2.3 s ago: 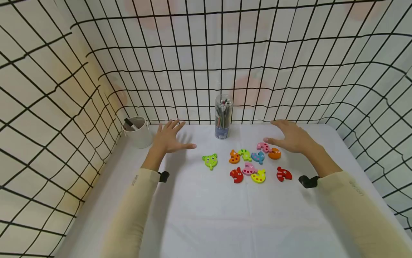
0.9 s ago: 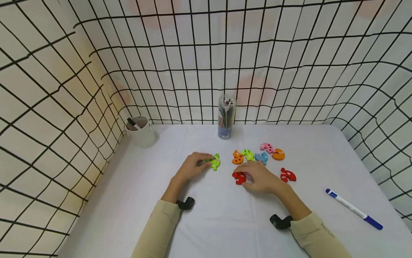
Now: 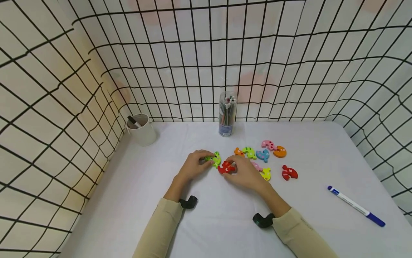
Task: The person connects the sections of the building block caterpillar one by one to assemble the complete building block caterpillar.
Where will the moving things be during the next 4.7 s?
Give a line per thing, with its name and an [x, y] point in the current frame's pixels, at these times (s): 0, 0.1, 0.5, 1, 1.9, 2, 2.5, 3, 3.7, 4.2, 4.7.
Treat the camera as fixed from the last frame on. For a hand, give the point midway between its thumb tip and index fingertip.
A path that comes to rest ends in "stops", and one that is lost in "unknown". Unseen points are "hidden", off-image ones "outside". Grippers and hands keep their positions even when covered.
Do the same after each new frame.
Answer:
red dotted caterpillar block: [226, 168] [224, 167] [221, 167] [221, 167] [218, 167] [217, 167] [216, 166] stops
orange dotted caterpillar block: [239, 153] [239, 153] [239, 153] [239, 153] [237, 160] [237, 161] [237, 164] [234, 165] [224, 169] stops
right hand: [227, 168] [225, 168] [222, 167] [222, 168] [239, 164] [239, 167] [237, 162] [234, 164] [225, 169] stops

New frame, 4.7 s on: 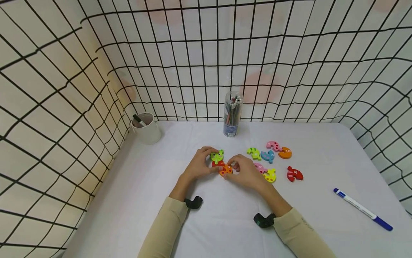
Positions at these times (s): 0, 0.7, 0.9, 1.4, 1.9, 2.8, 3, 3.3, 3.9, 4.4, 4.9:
pink dotted caterpillar block: [260, 168] [259, 168] [259, 169] [257, 169] [252, 164] [229, 163] stops
right hand: [228, 170] [253, 166] [256, 169] [257, 169] [253, 165] [230, 165] [229, 166] [229, 167] [234, 163] [254, 153] [253, 158]

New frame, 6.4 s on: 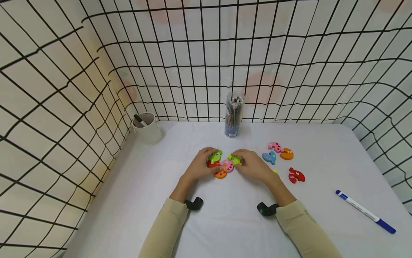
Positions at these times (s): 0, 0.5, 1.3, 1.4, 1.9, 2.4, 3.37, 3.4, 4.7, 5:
blue caterpillar block: [269, 157] [269, 157] [268, 156] [269, 156] [269, 157] [267, 158] [250, 157] [249, 158] [238, 161] [237, 161]
left hand: [223, 159] [225, 160] [226, 162] [225, 163] [224, 161] [221, 160] [217, 159] [217, 159] [216, 155] [216, 155]
right hand: [235, 161] [235, 162] [263, 156] [267, 156] [271, 159] [268, 158] [251, 157] [250, 157] [239, 161] [250, 160]

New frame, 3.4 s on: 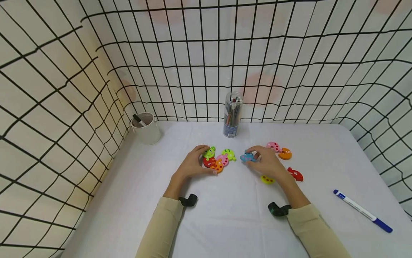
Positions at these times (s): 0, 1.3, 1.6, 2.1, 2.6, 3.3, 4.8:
blue caterpillar block: [247, 158] [236, 161] stops
yellow caterpillar block: [268, 179] [268, 179] [268, 179] [270, 176] [270, 174] [262, 170] [243, 164]
right hand: [249, 157] [237, 160] [248, 160] [265, 170] [266, 173] [261, 169] [243, 164]

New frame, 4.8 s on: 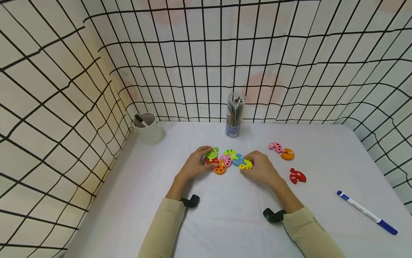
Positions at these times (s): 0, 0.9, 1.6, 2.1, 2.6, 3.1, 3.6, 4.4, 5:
red striped caterpillar block: [297, 176] [297, 176] [294, 174] [292, 174] [284, 169] [266, 158] [254, 157] [252, 161] [252, 160]
right hand: [245, 165] [278, 170] [289, 172] [291, 176] [285, 171] [268, 160] [255, 158] [253, 162] [265, 157]

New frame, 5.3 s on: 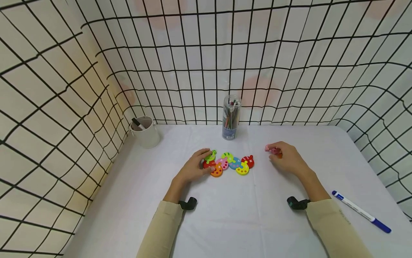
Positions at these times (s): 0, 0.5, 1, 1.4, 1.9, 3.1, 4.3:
pink dotted caterpillar block: [272, 150] [269, 151] [266, 152] [266, 155] [261, 155] [253, 156] [255, 157]
right hand: [272, 152] [272, 152] [268, 154] [268, 157] [263, 157] [257, 157] [277, 156]

